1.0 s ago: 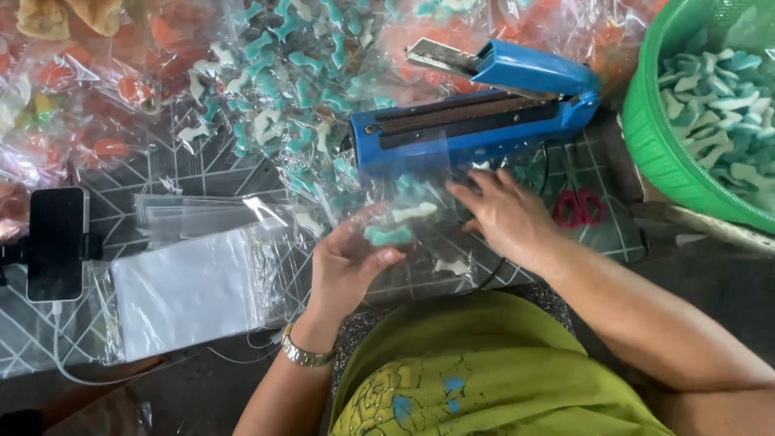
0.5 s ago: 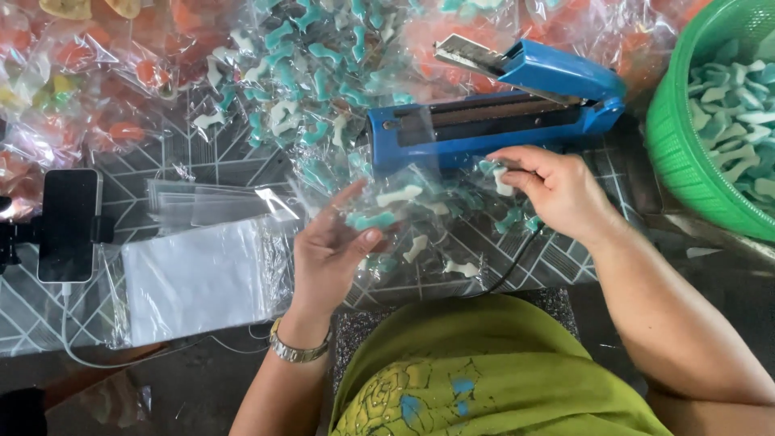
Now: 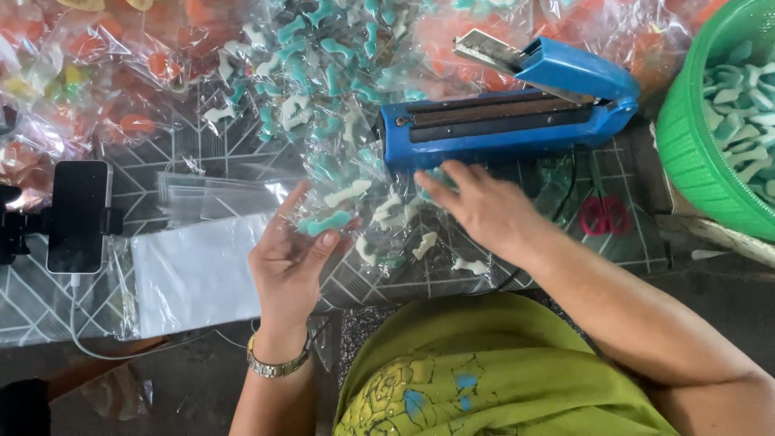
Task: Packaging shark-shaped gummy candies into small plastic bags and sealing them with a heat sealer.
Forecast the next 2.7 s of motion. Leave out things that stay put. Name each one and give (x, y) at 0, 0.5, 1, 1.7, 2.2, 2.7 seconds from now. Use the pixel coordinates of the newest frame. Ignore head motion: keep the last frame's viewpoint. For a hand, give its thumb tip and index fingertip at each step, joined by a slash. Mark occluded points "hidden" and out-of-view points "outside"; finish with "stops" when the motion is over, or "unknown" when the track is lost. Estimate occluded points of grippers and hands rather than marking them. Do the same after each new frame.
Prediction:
clear plastic bag with shark gummies: (335, 200) (337, 202) (393, 233) (408, 227) (426, 235) (411, 224)
bunch of wrapped teal-and-white shark gummies: (434, 184) (470, 174) (455, 135) (448, 164) (433, 192) (458, 150)
left hand: (333, 238)/(302, 187) (333, 240)/(309, 192) (379, 268)/(375, 218) (403, 255)/(386, 204) (427, 261)/(422, 221) (407, 240)/(404, 205)
right hand: (455, 200)/(431, 177) (478, 186)/(464, 163) (485, 160)/(462, 99) (473, 181)/(435, 133) (448, 212)/(421, 184) (478, 177)/(455, 116)

